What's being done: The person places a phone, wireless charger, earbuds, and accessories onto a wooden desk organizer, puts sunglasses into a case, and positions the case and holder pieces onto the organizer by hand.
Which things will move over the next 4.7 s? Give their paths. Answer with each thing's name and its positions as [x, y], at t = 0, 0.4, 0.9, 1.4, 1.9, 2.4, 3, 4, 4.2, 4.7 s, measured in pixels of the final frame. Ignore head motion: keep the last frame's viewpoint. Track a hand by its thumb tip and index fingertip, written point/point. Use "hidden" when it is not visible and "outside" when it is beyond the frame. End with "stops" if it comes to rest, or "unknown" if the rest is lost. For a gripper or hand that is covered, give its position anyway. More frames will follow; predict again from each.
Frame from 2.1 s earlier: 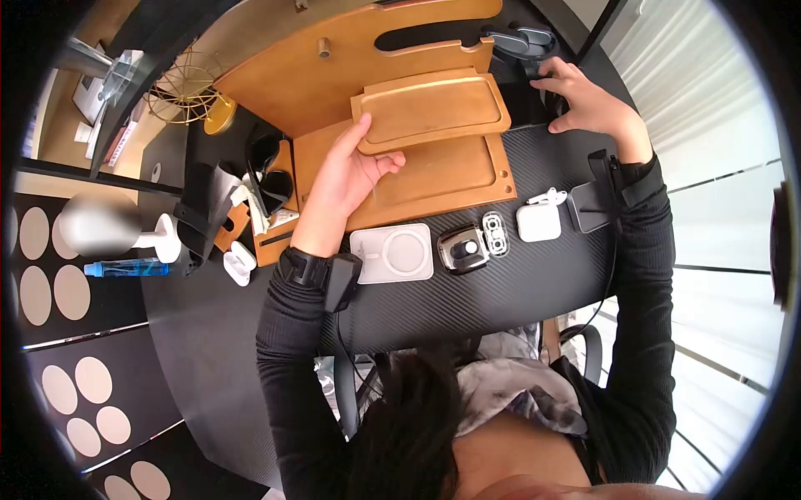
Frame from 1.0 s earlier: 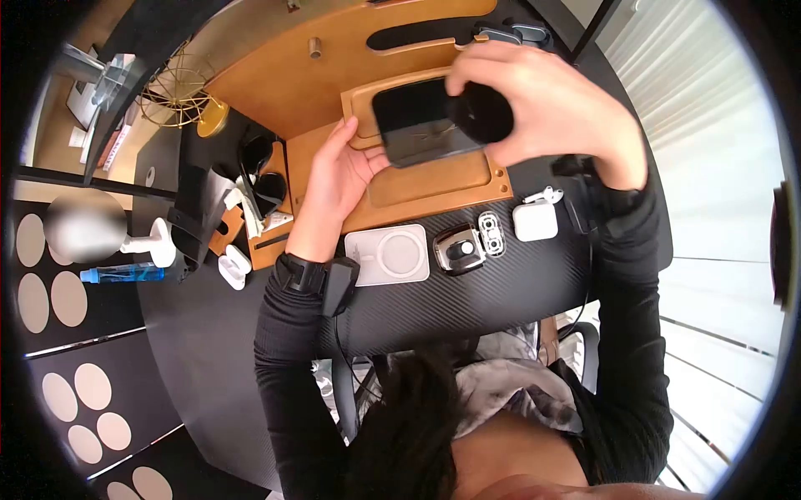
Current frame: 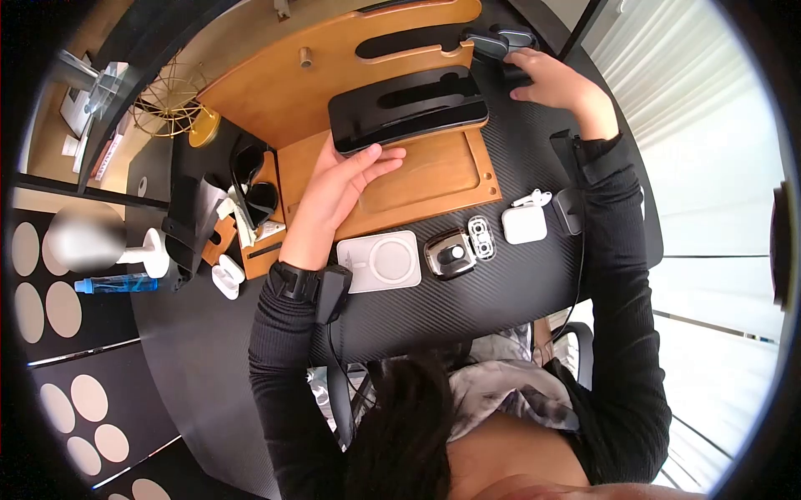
dark smartwatch: [501, 44] [504, 63] [491, 36] [486, 67] stops
silver tin lid: [629, 199] [629, 199] [629, 199] [629, 199] [617, 191] [559, 206] [439, 167] [443, 146] stops
dark metal tin base: [567, 211] [567, 211] [567, 211] [567, 211] [567, 211] [556, 209] [437, 172] hidden hidden hidden
pair of white earbuds: [532, 199] [532, 199] [532, 199] [532, 199] [532, 199] [532, 199] hidden [516, 187] [520, 184] [533, 176]
left hand: [374, 144]/[372, 121] [373, 145]/[373, 123] [372, 143]/[373, 122] [371, 143]/[372, 122] [372, 145]/[376, 125] [371, 144]/[375, 124] [372, 142]/[373, 123] [391, 196]/[388, 202] [501, 249]/[489, 210] [511, 241]/[515, 204]
right hand: [514, 88]/[507, 57] [515, 89]/[512, 74] [488, 32]/[484, 27] [618, 156]/[603, 110] [624, 224]/[621, 173] [572, 234]/[551, 189] [474, 191]/[460, 172] [532, 204]/[514, 191] [526, 198]/[517, 187] [522, 193]/[518, 184]

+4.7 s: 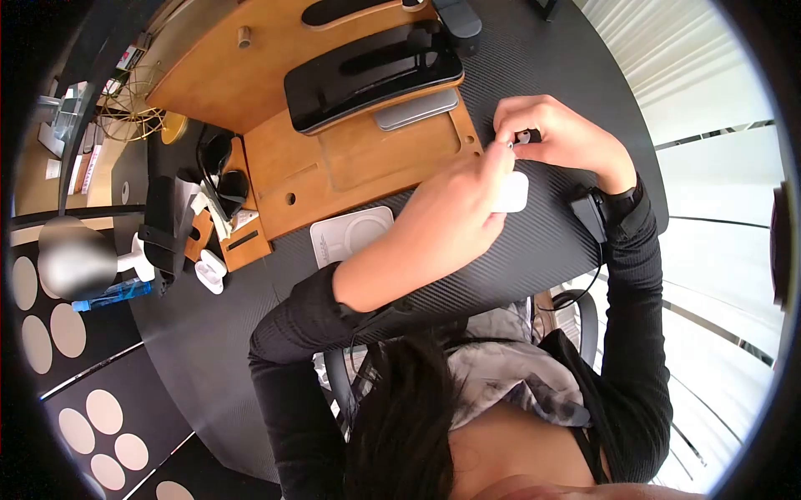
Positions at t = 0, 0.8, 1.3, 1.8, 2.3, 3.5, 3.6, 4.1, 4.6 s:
pair of white earbuds: [519, 139] [484, 124] [395, 184] [394, 178] [404, 187] [409, 195] [408, 209] [404, 182] [411, 187]
white earbud case: [509, 192] [371, 177] [370, 196] [386, 189] [397, 180] [390, 190] [386, 193] [384, 187] [388, 186]
left hand: [499, 212]/[502, 171] [387, 188]/[383, 147] [409, 208]/[395, 160] [414, 193]/[398, 161] [420, 208]/[410, 145] [415, 208]/[390, 155] [415, 214]/[392, 153] [397, 206]/[409, 159] [388, 200]/[413, 157]
right hand: [511, 157]/[505, 148] [503, 126]/[493, 122] [434, 198]/[418, 188] [441, 190]/[412, 177] [421, 210]/[410, 186] [437, 217]/[431, 198] [431, 236]/[424, 210] [437, 207]/[428, 187] [439, 210]/[426, 201]

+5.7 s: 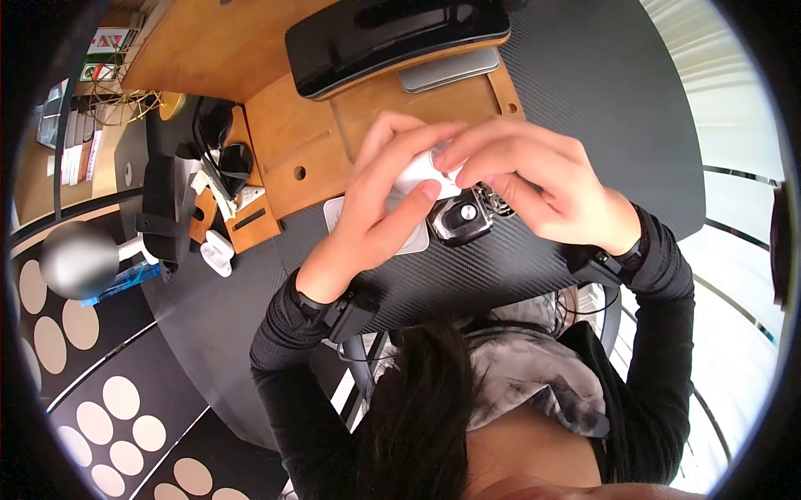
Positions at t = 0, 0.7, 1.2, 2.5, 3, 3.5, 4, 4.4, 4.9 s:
pair of white earbuds: [448, 170] [459, 171] [467, 172] hidden hidden hidden hidden hidden hidden
white earbud case: [425, 175] [437, 191] [437, 179] [451, 123] [449, 122] [448, 125] [449, 126] [449, 126] [410, 143]
white earbud case: [217, 254] [217, 254] [217, 254] [217, 254] [221, 249] [224, 247] [230, 260] [227, 257] [334, 172]
left hand: [436, 185]/[455, 133] [444, 190]/[450, 110] [437, 189]/[449, 111] [285, 260]/[258, 207] [228, 270]/[201, 241] [232, 274]/[203, 234] [237, 286]/[214, 231] [237, 283]/[217, 238] [339, 209]/[317, 137]
right hand: [497, 173]/[464, 175] [484, 197]/[444, 182] [480, 189]/[472, 152] [477, 139]/[455, 116] [481, 141]/[455, 116] [482, 142]/[452, 120] [486, 148]/[454, 124] [485, 147]/[452, 125] [433, 170]/[420, 128]

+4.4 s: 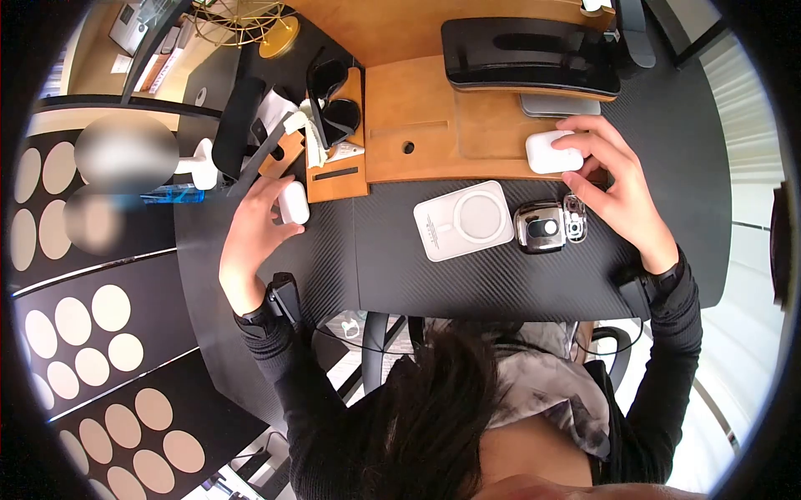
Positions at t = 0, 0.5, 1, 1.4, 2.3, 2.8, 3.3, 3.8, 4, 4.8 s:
white earbud case: [554, 151] [544, 153] [503, 146] [485, 133] [490, 102] [498, 99] stops
white earbud case: [293, 204] [446, 156] [496, 131] [494, 123] [498, 103] hidden hidden hidden hidden hidden
white magnetic wireless charger: [463, 220] [463, 220] [463, 220] [455, 223] [471, 211] [499, 147] [503, 143] stops
left hand: [296, 231]/[292, 181] [443, 189]/[447, 121] [489, 180]/[486, 111] [478, 156]/[480, 105] [494, 123]/[468, 72] [489, 114]/[467, 68] [484, 104]/[455, 50] [470, 151]/[442, 88] [472, 168]/[459, 107] [482, 111]/[464, 58]
right hand: [573, 177]/[558, 151] [541, 180]/[546, 144] [510, 191]/[496, 159] [495, 254]/[482, 224] [502, 245]/[494, 214] [519, 185]/[516, 151] [581, 185]/[579, 172] [588, 259]/[575, 214] [582, 256]/[572, 210] [543, 188]/[531, 156]

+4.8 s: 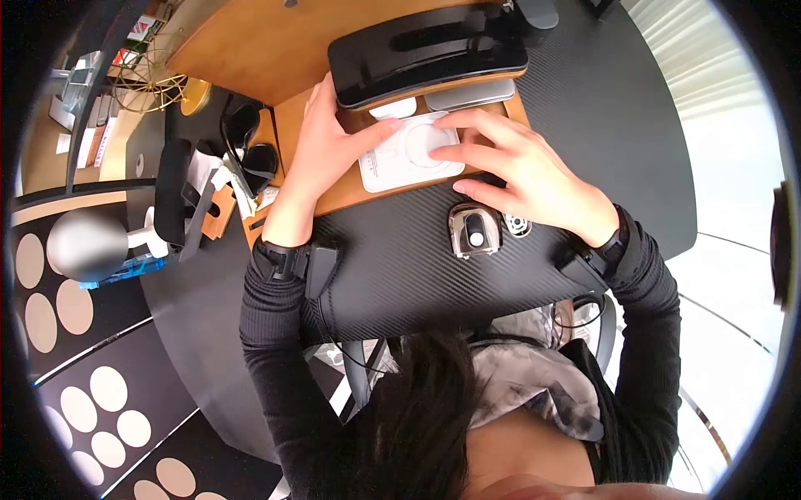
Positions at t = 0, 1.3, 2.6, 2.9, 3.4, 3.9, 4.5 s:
white magnetic wireless charger: [411, 152] [412, 149] [418, 145] [417, 140] [417, 130] stops
metallic mini shaver body: [474, 231] [474, 231] [474, 231] [474, 231] [474, 231] [467, 229] [441, 220]
silver twin-rotor shaver head: [517, 221] [517, 221] [517, 221] [517, 221] [517, 217] [526, 188] [493, 178]
left hand: [391, 122]/[362, 72] [376, 115]/[352, 75] [387, 183]/[371, 148] [386, 181]/[369, 151] [392, 173]/[371, 151] [470, 253]/[471, 191] [459, 236]/[448, 187]
right hand: [467, 186]/[444, 158] [492, 129]/[499, 104] [477, 164]/[475, 147] [494, 164]/[494, 146] [524, 233]/[505, 199] [514, 208]/[527, 186] [497, 190]/[467, 168]

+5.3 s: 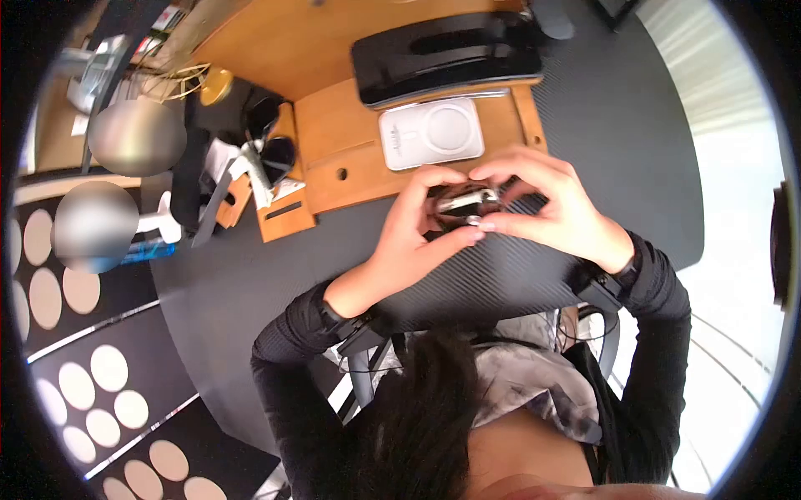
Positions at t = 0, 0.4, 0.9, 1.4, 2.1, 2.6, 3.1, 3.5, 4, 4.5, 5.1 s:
metallic mini shaver body: [458, 206] [533, 122] [510, 127] [503, 124] stops
silver twin-rotor shaver head: [479, 200] [546, 132] [502, 147] [498, 150] [498, 150] [498, 150] [498, 150] [498, 150] hidden hidden hidden
black sunglasses with cleaning cloth: [269, 140] [269, 140] [269, 140] [268, 138] [207, 200] [341, 206] [354, 274] [350, 365] [353, 175] [382, 184] hidden
black sunglasses case: [192, 181] [192, 181] [192, 181] [192, 181] [192, 181] [192, 181] [201, 172] [156, 156] [284, 161] [373, 166] [340, 164]
left hand: [476, 237]/[465, 176] [454, 231]/[457, 194] [316, 197]/[326, 188] [263, 159]/[252, 157] [203, 204]/[192, 178] [277, 238]/[293, 168] [193, 195]/[182, 185] [179, 190]/[131, 184] [330, 226]/[292, 182] [426, 257]/[359, 182] [401, 231]/[385, 193]
right hand: [487, 225]/[474, 178] [540, 137]/[536, 108] [538, 158]/[521, 131] [524, 157]/[513, 149] [288, 230]/[229, 211] [383, 219]/[347, 204] [390, 282]/[351, 271] [360, 398]/[348, 354] [344, 226]/[357, 184] [367, 220]/[349, 177] [364, 237]/[379, 222]

